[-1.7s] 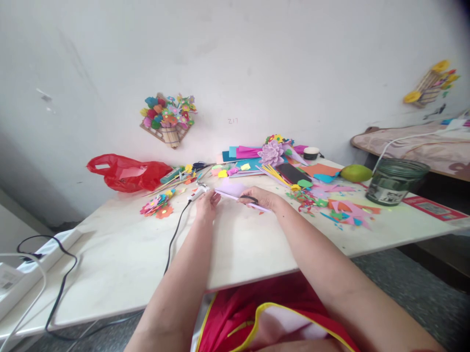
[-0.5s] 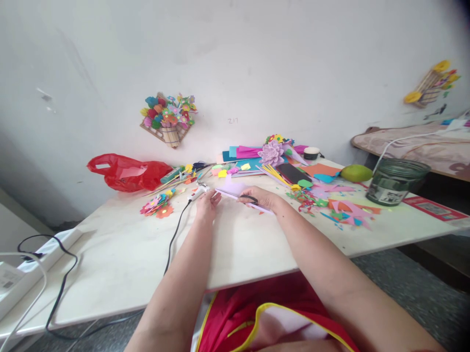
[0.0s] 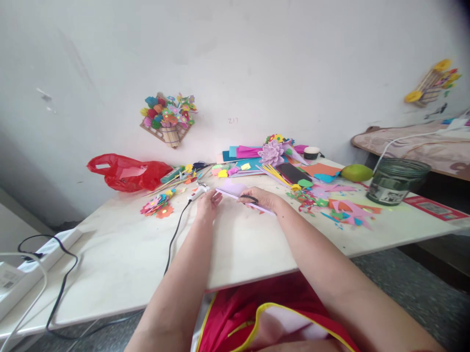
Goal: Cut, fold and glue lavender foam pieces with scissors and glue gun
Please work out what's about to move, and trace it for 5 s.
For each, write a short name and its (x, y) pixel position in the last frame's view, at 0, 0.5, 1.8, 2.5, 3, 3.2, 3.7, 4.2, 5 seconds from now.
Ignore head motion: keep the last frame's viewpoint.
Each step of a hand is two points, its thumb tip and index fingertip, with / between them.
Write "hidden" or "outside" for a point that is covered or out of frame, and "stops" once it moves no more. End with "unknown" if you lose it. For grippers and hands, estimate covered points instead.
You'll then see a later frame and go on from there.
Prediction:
left hand: (216, 190)/(213, 190) (216, 191)/(214, 190) (225, 192)/(224, 193) stops

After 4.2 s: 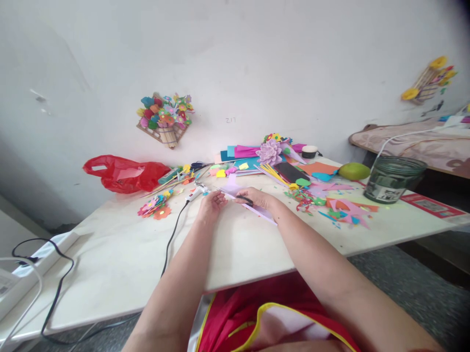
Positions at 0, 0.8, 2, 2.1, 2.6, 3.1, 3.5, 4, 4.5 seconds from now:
lavender foam sheet: (235, 193) (235, 194) (236, 196) (236, 196) (241, 204) (242, 205) (242, 205) (243, 206) (255, 203)
right hand: (235, 202)/(240, 204) (233, 199)/(239, 203) (232, 202)/(240, 205) (231, 201)/(239, 204) (228, 201)/(237, 205) (229, 201)/(239, 204) (230, 197)/(231, 195) (240, 198)/(240, 194) (230, 203)/(237, 207)

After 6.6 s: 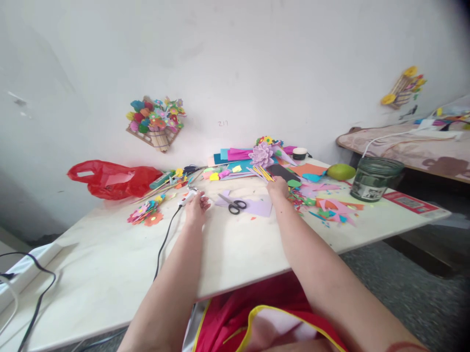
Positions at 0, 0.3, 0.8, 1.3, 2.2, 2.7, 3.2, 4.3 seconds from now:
black-handled scissors: (233, 204) (233, 204) (232, 204) (246, 190) (249, 192) stops
lavender foam sheet: (248, 205) (248, 205) (248, 205) (233, 200) (228, 190) (220, 193) (218, 193) (223, 199)
left hand: (201, 191)/(204, 193) (208, 192)/(209, 193) (223, 201)/(221, 201) (222, 203)/(222, 202) (218, 193)/(219, 201) (216, 197)/(216, 199) (207, 196)/(208, 196) (220, 196)/(219, 198)

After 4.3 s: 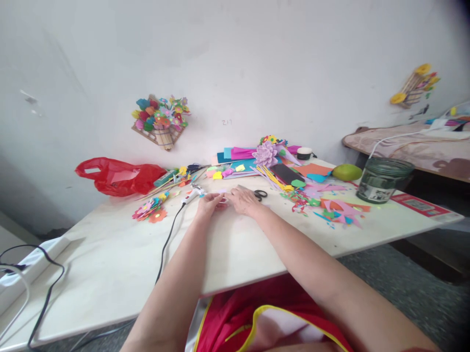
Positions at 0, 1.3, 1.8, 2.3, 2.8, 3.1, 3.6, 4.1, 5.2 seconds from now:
lavender foam sheet: (226, 198) (223, 196) (221, 198) (216, 201) (222, 204) stops
left hand: (223, 195)/(223, 197) (222, 197)/(221, 195) (207, 192)/(209, 194) (187, 194)/(186, 192) (233, 205)/(229, 205) (232, 208)/(229, 209) stops
right hand: (234, 201)/(222, 196) (233, 197)/(233, 200) (233, 199)/(234, 203) (242, 200)/(242, 201) (241, 202)/(240, 201) (245, 203)/(245, 202) (244, 205)/(244, 203) (241, 206)/(243, 206) (239, 208)/(242, 208)

